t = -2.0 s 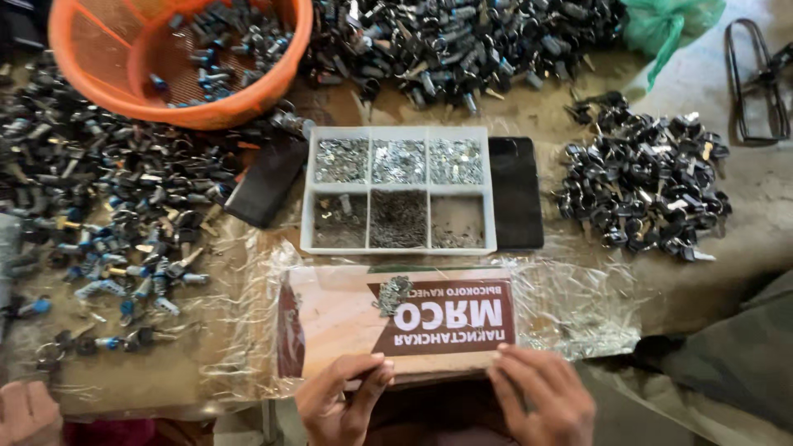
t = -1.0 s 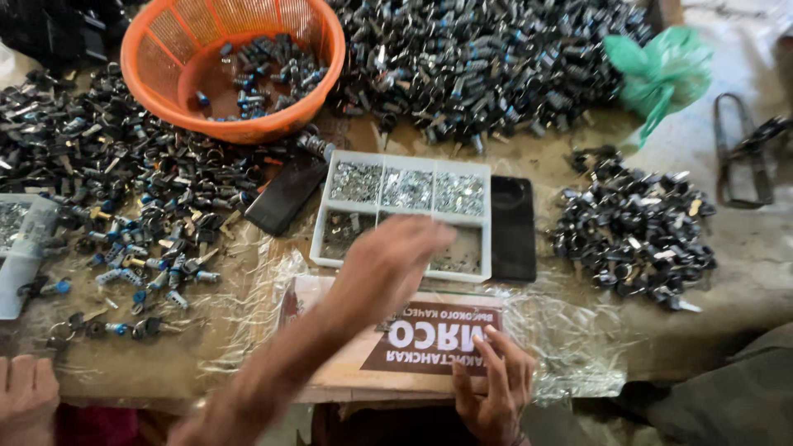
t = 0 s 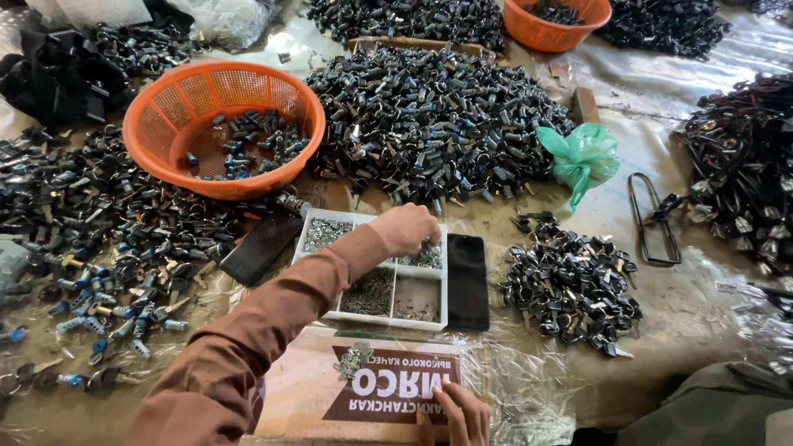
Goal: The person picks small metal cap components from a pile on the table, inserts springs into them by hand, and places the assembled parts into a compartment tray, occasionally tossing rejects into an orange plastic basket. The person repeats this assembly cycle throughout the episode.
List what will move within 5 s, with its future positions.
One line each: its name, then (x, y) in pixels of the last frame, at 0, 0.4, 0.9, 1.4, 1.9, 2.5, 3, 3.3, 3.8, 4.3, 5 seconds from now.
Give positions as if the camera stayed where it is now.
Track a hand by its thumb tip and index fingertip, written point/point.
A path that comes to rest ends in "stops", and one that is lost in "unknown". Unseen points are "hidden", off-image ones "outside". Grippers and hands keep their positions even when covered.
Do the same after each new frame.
pinch of small silver metal wafers: hidden (425, 241) (433, 272) (442, 358) (445, 376) (436, 375) stops
left hand: (419, 241)/(437, 246) (419, 243)/(433, 244) (429, 272)/(447, 274) (438, 379)/(439, 374) (437, 387)/(443, 361) (415, 411)/(422, 368) (406, 416)/(422, 374) (430, 408)/(434, 370) (297, 302)/(301, 284) (302, 152)/(257, 83) (303, 178)/(312, 149)
right hand: (422, 406)/(438, 385) (420, 408)/(438, 385) (477, 405)/(485, 381) (460, 379)/(452, 341) (458, 390)/(447, 340) (454, 399)/(445, 343) (444, 395)/(443, 343) (424, 395)/(429, 346) (471, 421)/(485, 366) (450, 423)/(430, 386) (436, 348)/(456, 300)

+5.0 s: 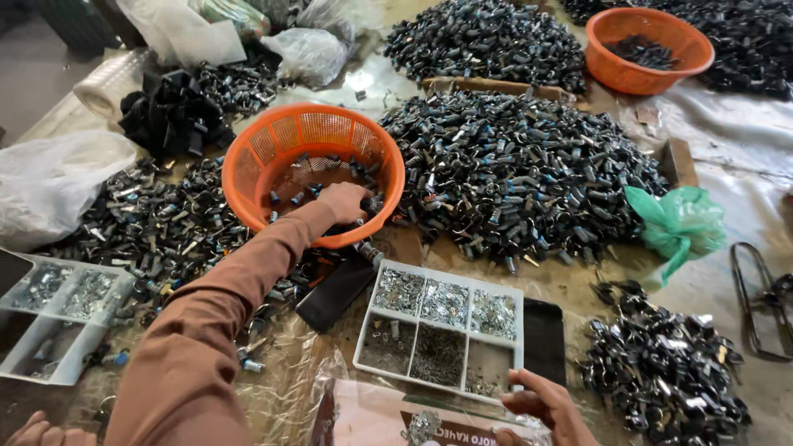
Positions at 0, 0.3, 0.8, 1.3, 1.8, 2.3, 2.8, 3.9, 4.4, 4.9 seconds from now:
handful of blue-capped lock cylinders: (367, 204) (349, 176) (398, 347) (386, 345) (386, 345) (386, 345) hidden hidden hidden hidden
handful of blue-capped lock cylinders: hidden hidden hidden hidden (347, 218) (339, 175) (401, 335) (396, 343) (397, 335) (389, 338)
left hand: (376, 222)/(385, 192) (366, 185)/(369, 177) (386, 357)/(408, 337) (364, 191)/(365, 162) (352, 240)/(364, 202) (352, 188)/(356, 172) (411, 350)/(417, 322) (399, 330)/(406, 313) (398, 308)/(404, 286) (347, 142)/(340, 130)
right hand: (501, 418)/(526, 367) (519, 438)/(549, 386) outside/(516, 412) (501, 421)/(514, 379) (495, 432)/(508, 382) outside/(525, 404) outside/(516, 423) outside/(513, 418) outside/(506, 412) (495, 426)/(499, 383)

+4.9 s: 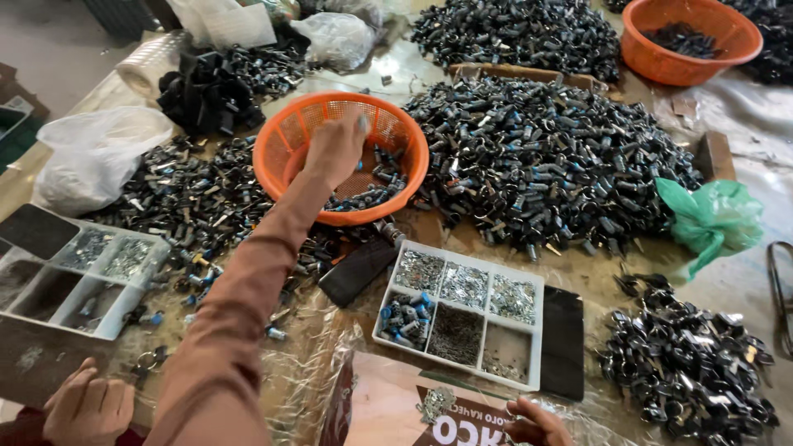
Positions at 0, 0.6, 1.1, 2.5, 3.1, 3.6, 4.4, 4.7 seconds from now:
single blue-capped lock cylinder: hidden hidden hidden (447, 340) (448, 354) (451, 357) stops
left hand: (374, 123)/(369, 111) (417, 334)/(417, 312) (408, 305)/(409, 297) (446, 354)/(448, 322) (459, 364)/(447, 334) (456, 361)/(455, 338) stops
right hand: (510, 411)/(515, 370) outside/(498, 400) outside/(505, 411) (460, 331)/(462, 322) (466, 353)/(463, 350) (465, 357)/(468, 350) (465, 364)/(466, 360) (467, 365)/(464, 363)

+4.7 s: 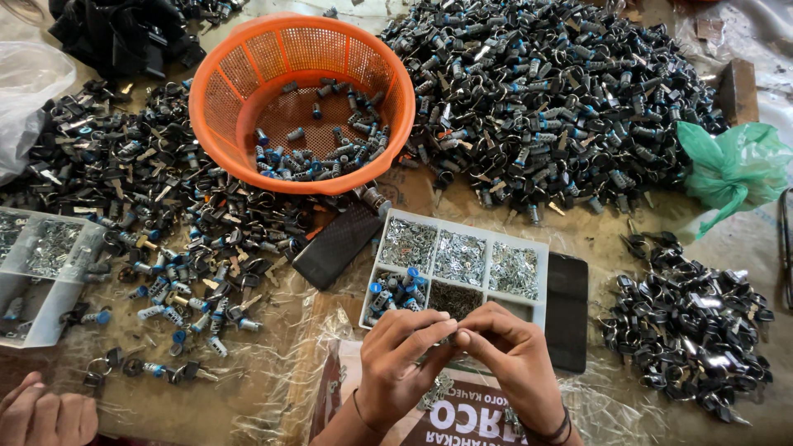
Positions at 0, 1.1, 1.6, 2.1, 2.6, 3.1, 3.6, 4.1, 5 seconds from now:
single blue-capped lock cylinder: (447, 338) (438, 314) (437, 317) (436, 322) (443, 328) stops
left hand: (457, 342)/(450, 323) (446, 327)/(435, 297) (444, 328)/(436, 297) (447, 331)/(438, 301) (450, 334)/(447, 312) (450, 337)/(440, 308) (444, 336)/(442, 307) (448, 333)/(442, 302) (453, 333)/(448, 304)
right hand: (463, 338)/(459, 334) (461, 305)/(464, 293) (459, 312)/(463, 309) (457, 319)/(454, 318) (460, 328)/(455, 323) (463, 330)/(457, 328) (460, 316)/(466, 301) (461, 316)/(462, 315) (461, 323)/(460, 315)

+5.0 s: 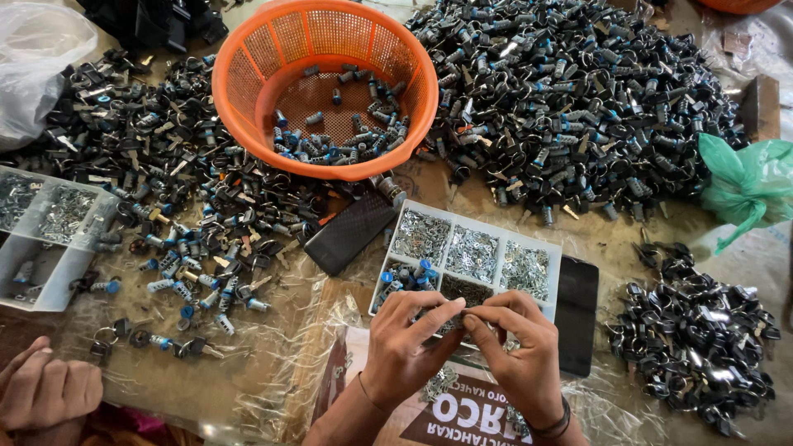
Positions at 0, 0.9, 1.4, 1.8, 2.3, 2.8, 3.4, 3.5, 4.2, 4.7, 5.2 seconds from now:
right hand: (469, 319)/(469, 310) (459, 322)/(469, 315) (468, 322)/(470, 317) (470, 321)/(471, 320) (476, 312)/(484, 299) (470, 298)/(473, 288) (467, 317)/(469, 312) (465, 323)/(466, 318) (464, 324)/(469, 317) (472, 323)/(470, 317) (475, 321)/(475, 317)

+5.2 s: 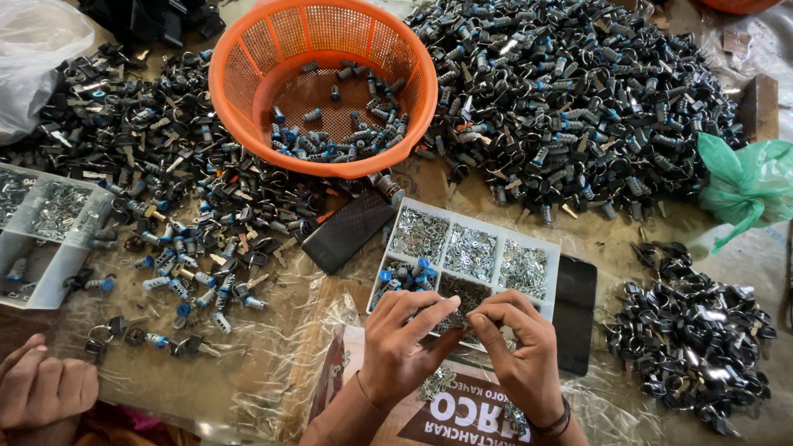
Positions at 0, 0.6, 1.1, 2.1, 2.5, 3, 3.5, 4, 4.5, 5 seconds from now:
single blue-capped lock cylinder: (451, 320) (450, 321) (451, 317) (447, 319) (444, 316) (439, 311) (424, 306) (440, 428) outside outside
black-headed keys on a ring: hidden hidden hidden hidden hidden (655, 250) (626, 438) (598, 427) (585, 417) (585, 417)
left hand: (462, 329)/(455, 299) (461, 327)/(456, 298) (451, 323)/(454, 298) (455, 325)/(446, 298) (452, 328)/(440, 299) (447, 324)/(434, 297) (436, 315)/(420, 288) (448, 434)/(430, 411) outside outside/(281, 444)
right hand: (474, 319)/(474, 316) (463, 323)/(470, 312) (457, 327)/(466, 314) (462, 305)/(467, 297) (613, 266)/(632, 254) (657, 246)/(660, 236) (627, 406)/(616, 396) (566, 400)/(575, 393) outside (353, 439)/(361, 394)

